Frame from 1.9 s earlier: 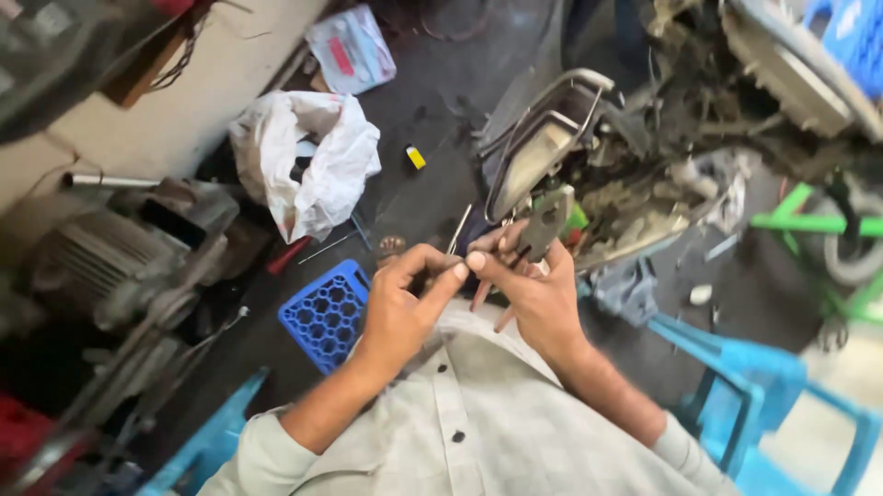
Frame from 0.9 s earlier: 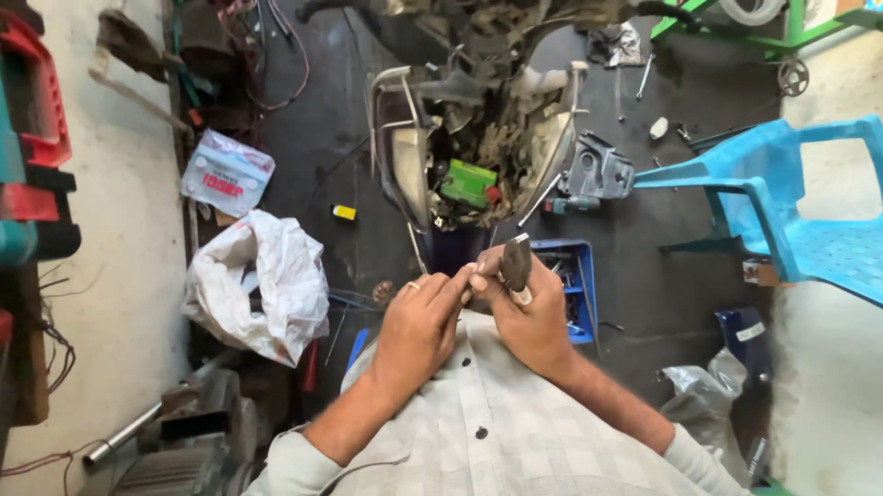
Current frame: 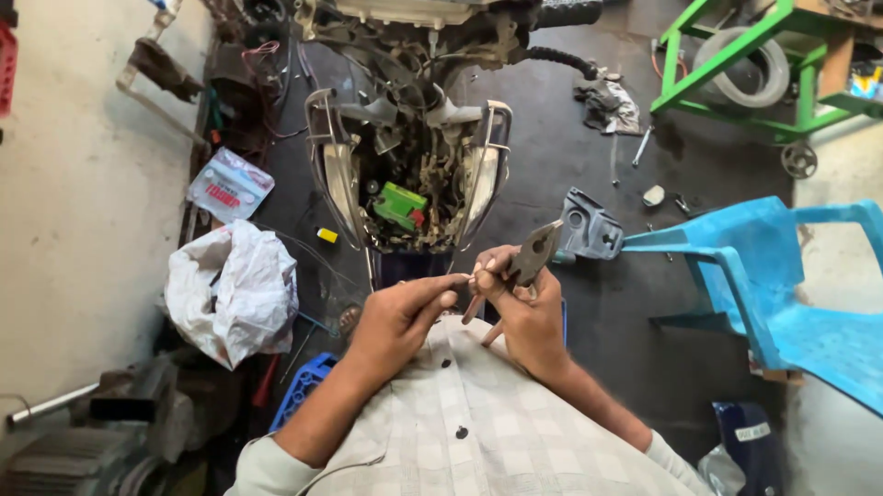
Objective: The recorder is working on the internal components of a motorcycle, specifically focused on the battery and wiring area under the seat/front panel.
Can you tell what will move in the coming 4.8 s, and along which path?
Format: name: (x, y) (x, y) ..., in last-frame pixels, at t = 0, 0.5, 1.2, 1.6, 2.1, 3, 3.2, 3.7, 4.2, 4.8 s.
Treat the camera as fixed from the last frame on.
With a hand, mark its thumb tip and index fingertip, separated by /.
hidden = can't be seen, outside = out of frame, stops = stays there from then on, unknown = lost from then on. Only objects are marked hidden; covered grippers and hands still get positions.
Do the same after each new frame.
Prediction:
pliers with worn red handles: (524, 269) (543, 277) (570, 272) (571, 276) (592, 270) (623, 275) (648, 273) (717, 273) (750, 286) (757, 289)
thin metal wire: (469, 278) (487, 305) (498, 294) (499, 301) (496, 300) (511, 301) (516, 304) (541, 301) (547, 315) (542, 325)
left hand: (447, 296)/(453, 278) (457, 315)/(473, 314) (476, 306)/(480, 300) (468, 316)/(476, 305) (448, 328)/(455, 321) (438, 334)/(441, 322) (425, 343)/(425, 333) (388, 357)/(396, 344) (374, 365)/(376, 355) (346, 390)/(369, 362)
right hand: (481, 278)/(491, 272) (504, 294)/(513, 286) (532, 280)/(538, 274) (536, 280)/(542, 274) (566, 271)/(569, 265) (606, 269)/(610, 261) (633, 262)/(636, 257) (727, 249)/(718, 252) (762, 258)/(752, 263) (769, 263)/(762, 268)

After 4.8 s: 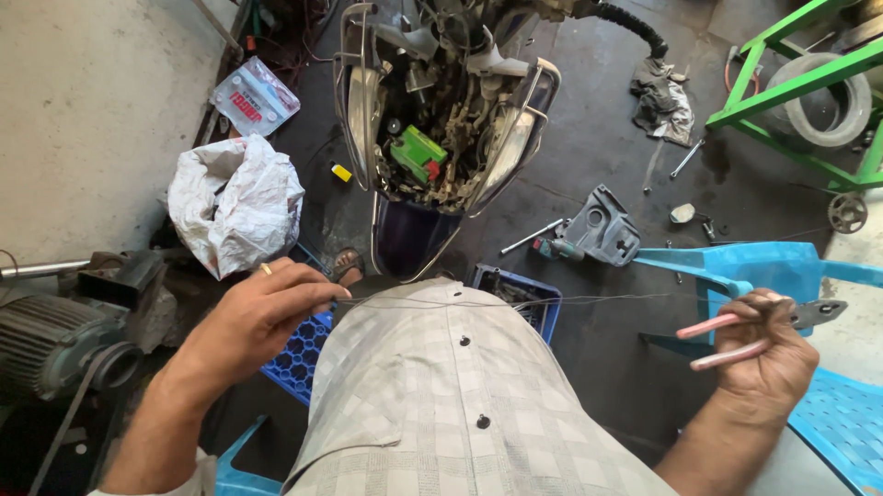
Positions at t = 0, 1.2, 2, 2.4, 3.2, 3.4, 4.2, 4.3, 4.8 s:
pliers with worn red handles: (770, 322) (710, 308) (705, 303) (734, 260) (497, 149) (492, 128) (431, 103) (433, 98) (435, 96)
thin metal wire: (531, 302) (530, 286) (523, 310) (522, 238) (427, 169) (402, 130) (389, 59) (390, 66) hidden
left hand: (312, 314)/(341, 291) (311, 246)/(351, 230) (328, 235)/(348, 252) (355, 219)/(357, 226) (398, 177)/(392, 183) (349, 136)/(347, 139) (350, 59)/(353, 44) (351, 67)/(354, 52) (371, 75)/(373, 63)
right hand: (792, 298)/(782, 302) (733, 285)/(724, 288) (731, 287)/(721, 286) (734, 245)/(735, 248) (453, 159)/(461, 150) (449, 124)/(456, 117) (423, 87)/(423, 86) (426, 85)/(426, 82) (426, 83)/(428, 79)

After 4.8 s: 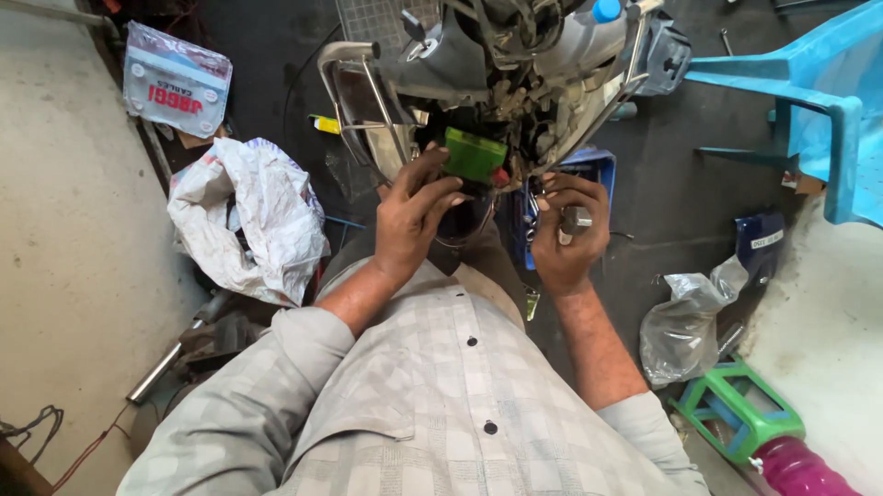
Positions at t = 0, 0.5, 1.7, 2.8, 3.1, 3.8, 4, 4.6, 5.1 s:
pliers with worn red handles: (574, 222) (538, 224) (585, 165) (614, 149) (614, 152) (624, 146) (632, 146) (641, 141) (612, 116)
left hand: (457, 196)/(455, 180) (462, 182)/(461, 167) (445, 164)/(440, 157) (482, 130)/(467, 131) (465, 141)/(458, 149) (493, 196)/(490, 136) (490, 178)/(480, 137) (491, 159)/(477, 139) (455, 101)/(461, 109)
right hand: (545, 194)/(554, 199) (528, 202)/(533, 201) (548, 169)/(559, 170) (580, 149)/(587, 148) (574, 154)/(580, 154) (594, 134)/(595, 137) (600, 139)/(603, 138) (608, 131)/(609, 131) (584, 97)/(589, 97)

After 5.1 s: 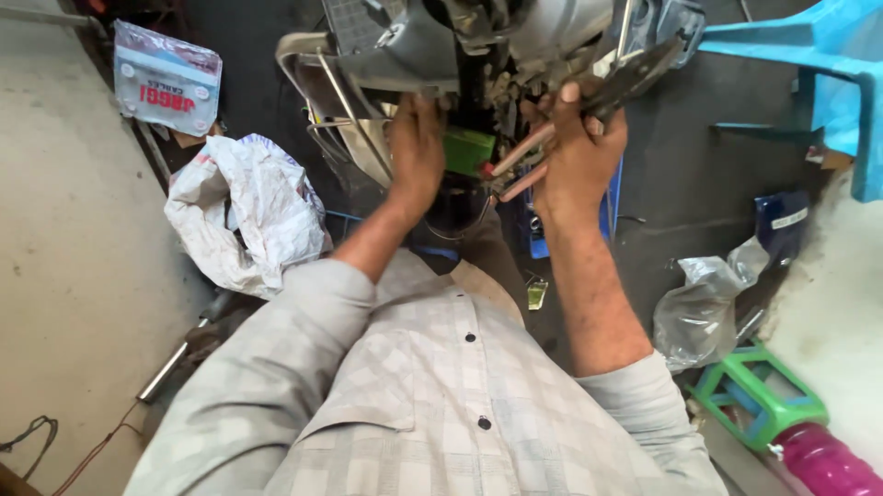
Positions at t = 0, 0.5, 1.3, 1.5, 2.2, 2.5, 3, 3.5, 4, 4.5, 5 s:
pliers with worn red handles: (596, 107) (624, 166) (612, 135) (628, 164) (591, 118) (593, 117) (608, 162) (652, 269) (634, 324) (611, 343) (577, 312)
thin metal wire: hidden hidden hidden hidden hidden hidden hidden (553, 266) (566, 330) (544, 372) (510, 340)
left hand: (432, 95)/(442, 103) (435, 131)/(426, 135) (430, 139)/(428, 140) (415, 151)/(418, 135) (483, 146)/(484, 137) (500, 149)/(511, 126) (519, 227)/(526, 223) (535, 233)/(551, 227) (533, 331)/(572, 325) (501, 424)/(554, 423) (429, 408)/(477, 398)
right hand: (564, 87)/(570, 86) (609, 140)/(609, 143) (598, 109)/(597, 116) (600, 142)/(603, 141) (548, 117)/(560, 114) (545, 117)/(556, 107) (587, 150)/(582, 138) (615, 276)/(613, 254) (602, 325)/(592, 321) (604, 348)/(585, 342) (553, 319)/(548, 306)

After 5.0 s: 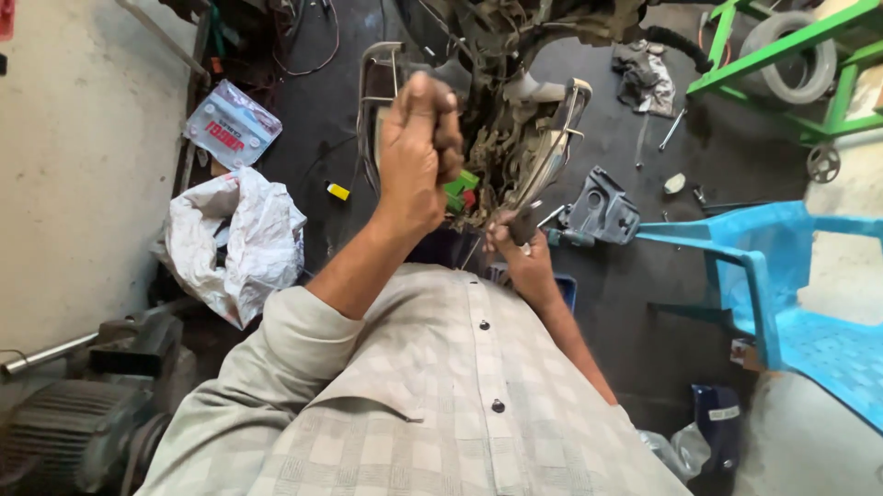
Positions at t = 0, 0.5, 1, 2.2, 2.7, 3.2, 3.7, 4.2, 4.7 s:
pliers with worn red handles: (520, 230) (508, 164) (512, 167) (475, 168) (466, 163) (475, 164) (466, 204) (453, 191) (452, 202)
thin metal wire: (472, 172) hidden hidden hidden hidden hidden (446, 150) (440, 156) (441, 158)
left hand: (428, 83)/(453, 113) (469, 118)/(469, 144) (454, 114)/(455, 134) (471, 105)/(462, 131) (476, 100)/(470, 126) (447, 135)/(442, 161) (417, 163)/(423, 186) (397, 166)/(404, 170) (417, 172)/(424, 173)
right hand: (501, 230)/(499, 226) (487, 166)/(495, 161) (491, 174)/(497, 170) (471, 180)/(485, 170) (469, 187)/(478, 167) (472, 178)/(481, 155) (452, 195)/(453, 201) (431, 183)/(438, 182) (434, 201)/(439, 197)

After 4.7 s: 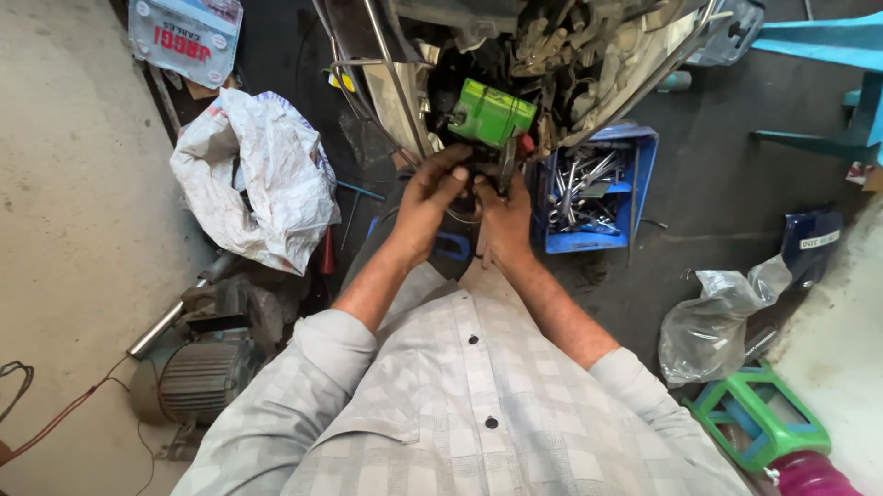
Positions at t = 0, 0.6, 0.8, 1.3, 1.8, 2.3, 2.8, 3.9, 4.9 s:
pliers with worn red handles: (504, 176) (491, 168) (492, 175) (488, 181) (487, 187) (491, 192) (491, 192) (342, 194) (507, 187)
left hand: (449, 164)/(457, 148) (465, 172)/(472, 170) (461, 170)/(463, 179) (468, 189)/(466, 173) (461, 196)/(459, 185) (463, 199)/(458, 159) (477, 203)/(464, 161) unknown
right hand: (478, 181)/(483, 170) (470, 177)/(475, 171) (472, 178)/(478, 173) (480, 188)/(489, 171) (484, 195)/(486, 165) (489, 201)/(488, 165) (489, 200)/(487, 166) (401, 264)/(407, 234) (482, 164)/(488, 158)

